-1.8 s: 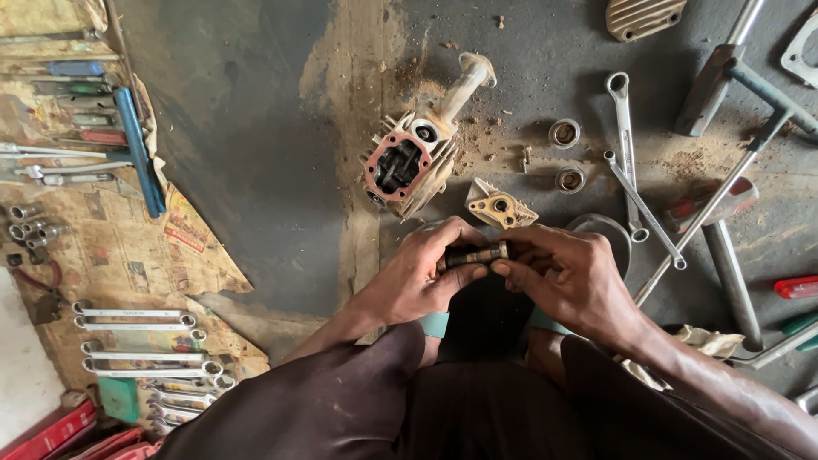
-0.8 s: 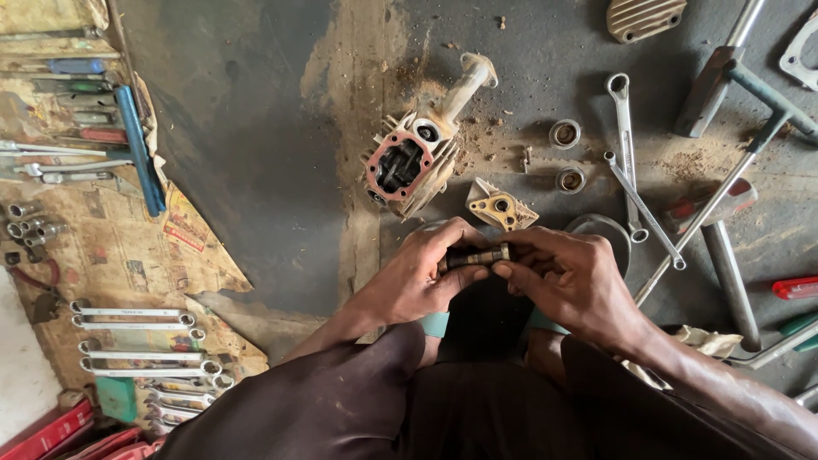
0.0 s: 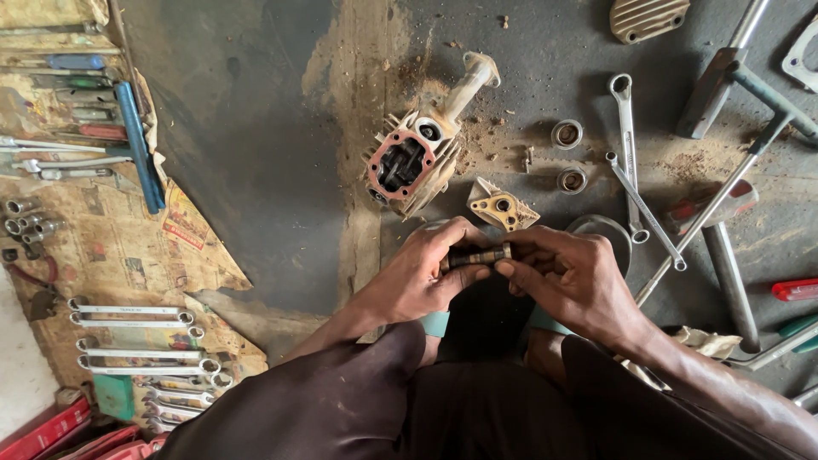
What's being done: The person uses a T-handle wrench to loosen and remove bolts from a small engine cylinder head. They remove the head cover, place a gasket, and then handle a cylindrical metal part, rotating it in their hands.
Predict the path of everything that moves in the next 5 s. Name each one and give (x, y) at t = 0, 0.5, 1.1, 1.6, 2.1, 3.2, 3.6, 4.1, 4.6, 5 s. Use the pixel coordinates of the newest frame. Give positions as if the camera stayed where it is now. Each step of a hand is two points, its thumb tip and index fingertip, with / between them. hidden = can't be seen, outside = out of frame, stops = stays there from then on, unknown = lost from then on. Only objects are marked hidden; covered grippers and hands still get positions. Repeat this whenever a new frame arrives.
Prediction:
right hand: (506, 271)/(504, 239) (505, 271)/(501, 243) (499, 246)/(495, 256) (493, 281)/(492, 237) (500, 249)/(495, 237) (491, 266)/(485, 229) (491, 268)/(487, 233) (487, 267)/(483, 234) (493, 260)/(486, 239) (492, 258)/(484, 239)

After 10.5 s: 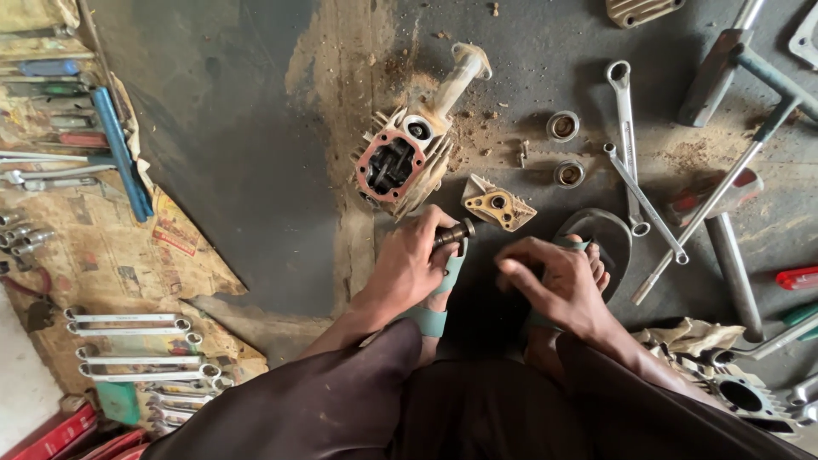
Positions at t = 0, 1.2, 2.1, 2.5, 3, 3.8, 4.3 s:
short cylindrical metal camshaft: (450, 235) (453, 237) (461, 243) stops
left hand: (453, 244)/(447, 226) (455, 248)/(451, 224) (466, 251)/(461, 230) (472, 259)/(463, 234) stops
right hand: (510, 270)/(503, 264) (483, 274)/(485, 226) (484, 248)/(479, 222) (486, 250)/(480, 230) stops

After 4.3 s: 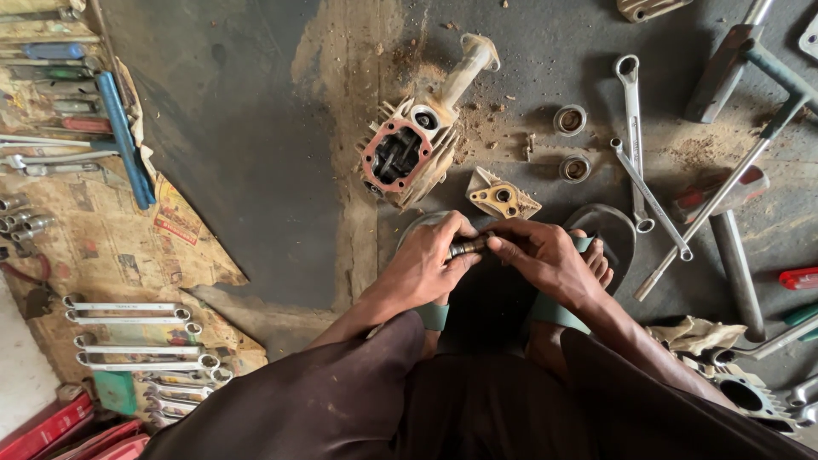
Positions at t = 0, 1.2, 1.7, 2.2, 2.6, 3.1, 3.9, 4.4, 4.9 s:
short cylindrical metal camshaft: (469, 245) (470, 246) (470, 246) (470, 247) (472, 246) (471, 244) (489, 252) (462, 244) (461, 237)
left hand: (477, 258)/(472, 235) (478, 258)/(472, 235) (478, 258)/(472, 235) (478, 259)/(472, 235) (479, 259)/(472, 235) (478, 259)/(472, 238) (472, 273)/(478, 218) (473, 265)/(477, 206) (469, 254)/(471, 201)
right hand: (490, 245)/(485, 230) (493, 243)/(486, 229) (493, 244)/(486, 231) (494, 243)/(488, 234) (493, 243)/(489, 236) (495, 240)/(491, 230) (490, 279)/(479, 247) unknown

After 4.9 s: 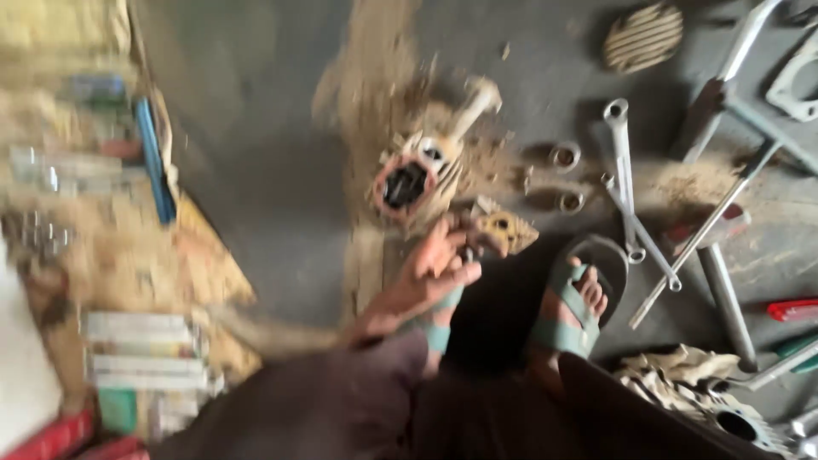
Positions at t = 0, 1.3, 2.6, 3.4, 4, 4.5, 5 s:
short cylindrical metal camshaft: (465, 254) (490, 266) (482, 247) (483, 253) (483, 258) stops
left hand: (472, 269)/(475, 222) (490, 281)/(483, 258) (484, 260)/(464, 248) (486, 268)/(470, 254) (485, 273)/(473, 254) (492, 274)/(475, 259) (491, 277)/(482, 256)
right hand: (682, 364)/(680, 319) (513, 283)/(510, 248) (539, 307)/(534, 286) (502, 266)/(507, 225) (505, 271)/(505, 237) (514, 272)/(512, 239) (512, 278)/(506, 241)

